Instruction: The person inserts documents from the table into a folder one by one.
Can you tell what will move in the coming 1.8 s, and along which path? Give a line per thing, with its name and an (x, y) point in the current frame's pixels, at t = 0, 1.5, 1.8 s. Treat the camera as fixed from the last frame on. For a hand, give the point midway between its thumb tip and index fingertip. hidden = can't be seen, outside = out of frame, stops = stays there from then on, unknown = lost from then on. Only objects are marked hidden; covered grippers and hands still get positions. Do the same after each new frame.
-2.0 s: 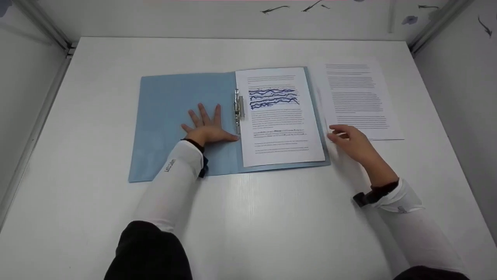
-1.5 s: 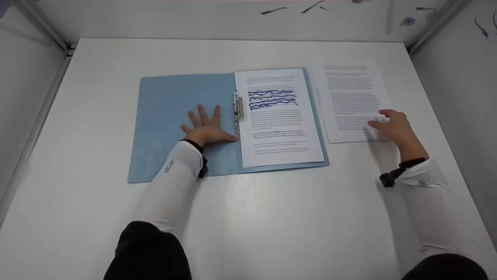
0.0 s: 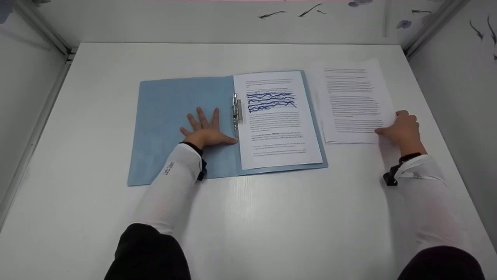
printed white sheet: (355, 101) (365, 70) (337, 80)
right hand: (389, 124) (403, 110) (380, 116)

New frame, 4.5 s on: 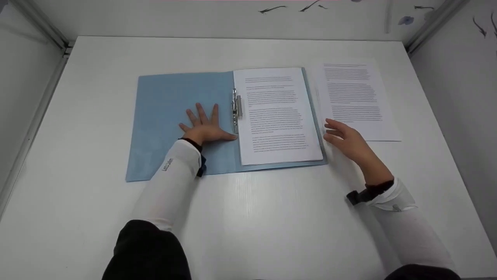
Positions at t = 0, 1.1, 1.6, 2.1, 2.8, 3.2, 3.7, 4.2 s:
printed white sheet: (353, 98) (353, 98) (353, 98) (353, 99) (351, 98) (355, 98) (364, 89) (362, 79)
right hand: (328, 129) (389, 125) (386, 129) (389, 129) (392, 124) (398, 122) (415, 117) (409, 117)

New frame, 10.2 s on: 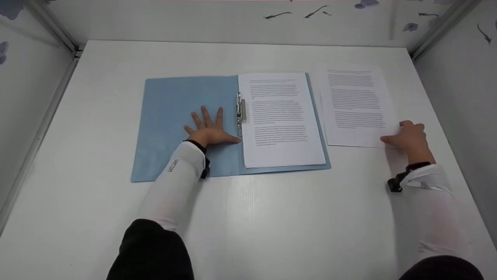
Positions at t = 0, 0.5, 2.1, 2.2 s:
printed white sheet: (356, 105) (355, 104) (386, 83) (385, 79)
right hand: (394, 134) (394, 133) (424, 124) (421, 123)

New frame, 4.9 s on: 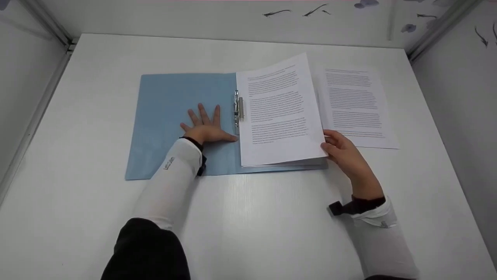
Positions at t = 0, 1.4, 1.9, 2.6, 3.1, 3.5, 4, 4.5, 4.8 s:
right hand: (324, 138) (322, 140) (323, 139) (352, 128) (390, 126) (392, 131) (392, 134) (392, 132) (397, 132)

